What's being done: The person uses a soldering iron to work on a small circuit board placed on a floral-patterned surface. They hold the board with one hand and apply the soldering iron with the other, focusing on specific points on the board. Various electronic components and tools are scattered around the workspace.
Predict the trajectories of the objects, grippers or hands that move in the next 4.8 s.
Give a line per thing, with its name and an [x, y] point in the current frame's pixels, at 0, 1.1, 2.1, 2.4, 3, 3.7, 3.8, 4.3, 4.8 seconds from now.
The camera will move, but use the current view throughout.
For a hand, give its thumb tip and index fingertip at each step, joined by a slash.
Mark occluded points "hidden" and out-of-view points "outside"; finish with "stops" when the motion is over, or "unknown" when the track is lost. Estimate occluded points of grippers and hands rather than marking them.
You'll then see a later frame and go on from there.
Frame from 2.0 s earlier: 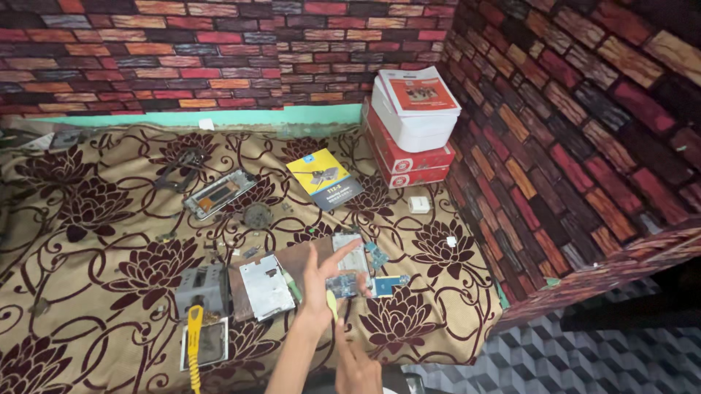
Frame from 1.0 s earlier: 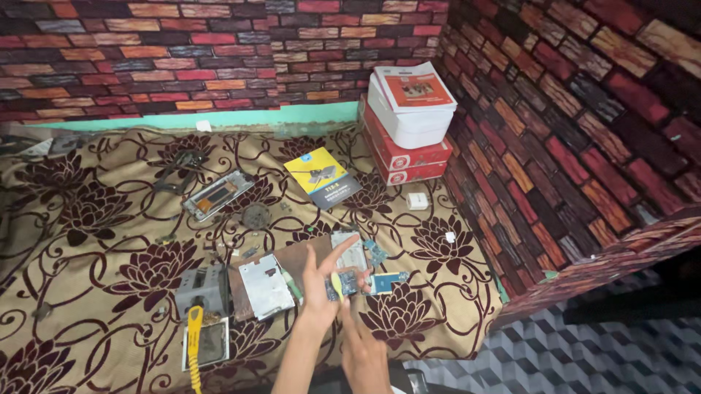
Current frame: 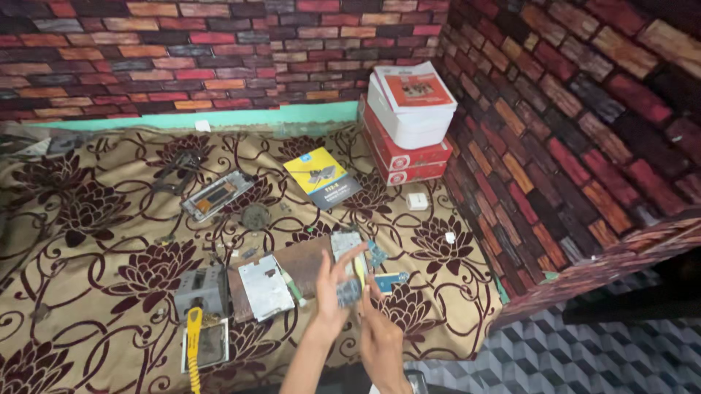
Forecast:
yellow toothbrush: [363, 280] [378, 319] [371, 289] [384, 282] [401, 241] [394, 248] [392, 250] [381, 246] [375, 249]
blue keypad circuit board: [348, 292] [340, 284] [349, 286] [366, 279] [376, 267] [386, 256] [385, 256] hidden hidden
silver opened phone chassis: [346, 245] [346, 245] [346, 245] [346, 245] [346, 245] [346, 245] [346, 245] [346, 245] [348, 260]
left hand: [320, 253]/[365, 246] [315, 258]/[347, 249] [321, 263]/[363, 256] [319, 268]/[341, 262] [321, 308]/[338, 315] [354, 320]/[355, 316] [341, 313]/[342, 307] [352, 306]/[351, 305] [362, 293]/[349, 277]
right hand: [364, 309]/[368, 280] [385, 316]/[364, 301] [360, 297]/[355, 298] [370, 293]/[367, 295] [399, 248]/[402, 244] [393, 263]/[393, 253] [394, 264]/[392, 253] [374, 264]/[383, 244] [374, 261]/[377, 243]

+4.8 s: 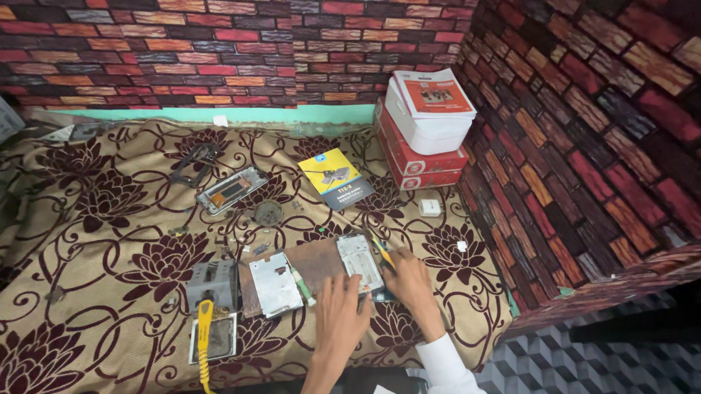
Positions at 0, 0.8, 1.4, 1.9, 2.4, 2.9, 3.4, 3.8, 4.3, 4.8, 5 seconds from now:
yellow toothbrush: [383, 253] [410, 241] [380, 280] [374, 294] [390, 290] [397, 290] [378, 265] [374, 265] [364, 269] [389, 281] [408, 278]
small teal circuit board: [384, 256] [385, 255] [357, 273] [350, 270] [341, 271] [353, 277] [351, 271] [348, 272] [344, 268] stops
silver opened phone chassis: [359, 263] [340, 256] [343, 258] stops
left hand: [368, 297]/[356, 279] [345, 302]/[342, 282] [339, 288]/[340, 275] [339, 277]/[339, 258] [333, 283]/[340, 269] [355, 294]/[344, 282] [344, 292]/[341, 283] [347, 293]/[340, 271] [338, 287]/[337, 271] [343, 284]/[333, 265] [335, 284]/[335, 263]
right hand: [382, 265]/[385, 247] [398, 251]/[395, 254] [367, 280]/[366, 281] [358, 295]/[355, 291] [376, 296]/[372, 293] [382, 297]/[378, 293] [360, 273]/[362, 270] [354, 273]/[356, 272] [346, 279]/[347, 271] [375, 288]/[373, 284] [395, 288]/[393, 284]

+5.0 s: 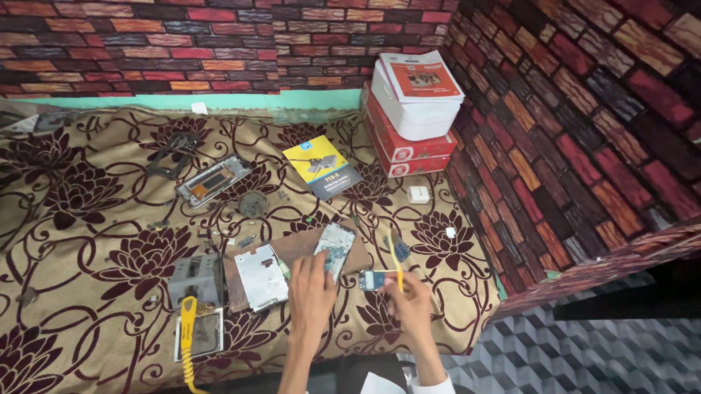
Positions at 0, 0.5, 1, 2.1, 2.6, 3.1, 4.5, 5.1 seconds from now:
yellow toothbrush: [398, 266] [423, 260] [377, 249] [383, 257] stops
yellow soldering iron: [188, 315] [188, 315] [188, 315] [193, 318] [204, 322] [314, 344] [422, 293] [408, 294]
green screwdriver: [285, 270] [285, 270] [285, 270] [285, 270] [285, 270] [285, 270] [284, 245] [307, 235]
left hand: [325, 274]/[324, 253] [329, 274]/[320, 265] [341, 282]/[335, 278] unknown
right hand: [385, 276]/[383, 272] [410, 271]/[409, 261] [389, 257]/[390, 243] [188, 322]/[186, 298] [187, 320]/[202, 314] [296, 332]/[300, 320] [416, 283]/[407, 287] [398, 284]/[391, 288]

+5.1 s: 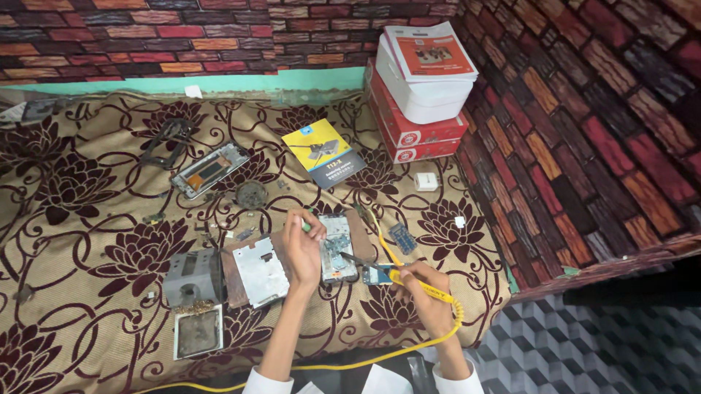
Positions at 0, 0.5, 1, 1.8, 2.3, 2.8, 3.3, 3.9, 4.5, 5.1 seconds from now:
yellow soldering iron: [414, 283] [407, 280] [401, 280] [401, 285] [393, 300] [387, 311] [398, 298] [399, 297] [380, 237] [388, 230]
left hand: [297, 217]/[307, 224] [295, 224]/[302, 239] [295, 222]/[303, 244] [300, 220]/[305, 244] [305, 224]/[312, 245] [305, 224]/[312, 247] [306, 233]/[311, 254] stops
right hand: [405, 274]/[397, 277] [397, 271]/[393, 277] [389, 271]/[389, 278] [384, 274]/[388, 284] [380, 289]/[381, 294] [376, 299]/[376, 297] [386, 287]/[384, 283] [389, 284]/[386, 287] [361, 237]/[369, 234] [370, 234]/[380, 234]

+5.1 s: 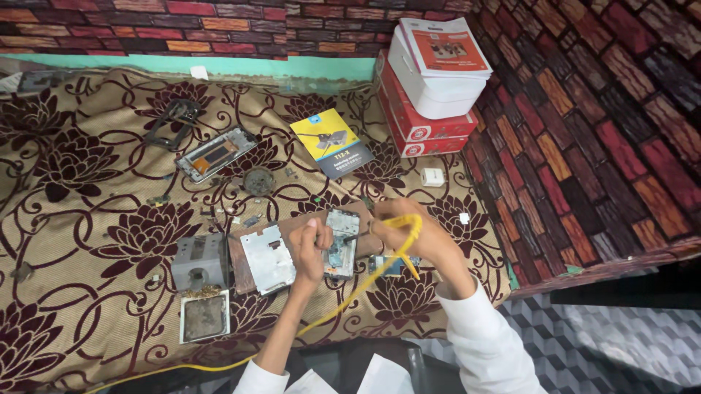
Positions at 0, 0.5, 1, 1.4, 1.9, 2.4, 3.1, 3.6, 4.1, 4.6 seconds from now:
yellow soldering iron: [392, 223] [384, 218] [396, 220] [412, 240] [409, 242] [402, 246] [401, 249] [407, 251] [401, 245] [399, 251]
left hand: [312, 222]/[315, 245] [312, 222]/[315, 243] [312, 219]/[316, 241] [312, 220]/[316, 242] [313, 220]/[318, 243] [314, 221]/[318, 244] [309, 220]/[312, 242] [292, 215]/[301, 235] [297, 215]/[302, 236] [298, 217]/[303, 237]
right hand: [375, 226]/[384, 227] [367, 222]/[371, 217] [379, 221]/[384, 226] [397, 237]/[404, 244] [394, 239]/[401, 247] [383, 246]/[394, 248] [385, 246]/[394, 250] [393, 246]/[398, 254] [387, 239]/[394, 247] [384, 244]/[387, 250]

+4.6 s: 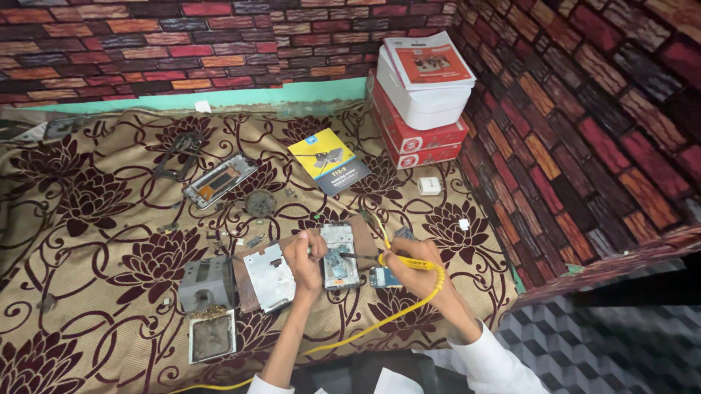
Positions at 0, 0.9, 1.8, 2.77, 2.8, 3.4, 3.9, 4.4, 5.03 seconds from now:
yellow soldering iron: [403, 262] [394, 265] [399, 273] [418, 274] [419, 274] [410, 278] [411, 268] stops
right hand: [387, 255]/[392, 261] [377, 258]/[386, 264] [382, 267]/[391, 272] [402, 268]/[409, 274] [401, 268]/[409, 274] [394, 275]/[399, 274] [394, 268]/[398, 260] [394, 263]/[402, 268] [393, 269]/[397, 259]

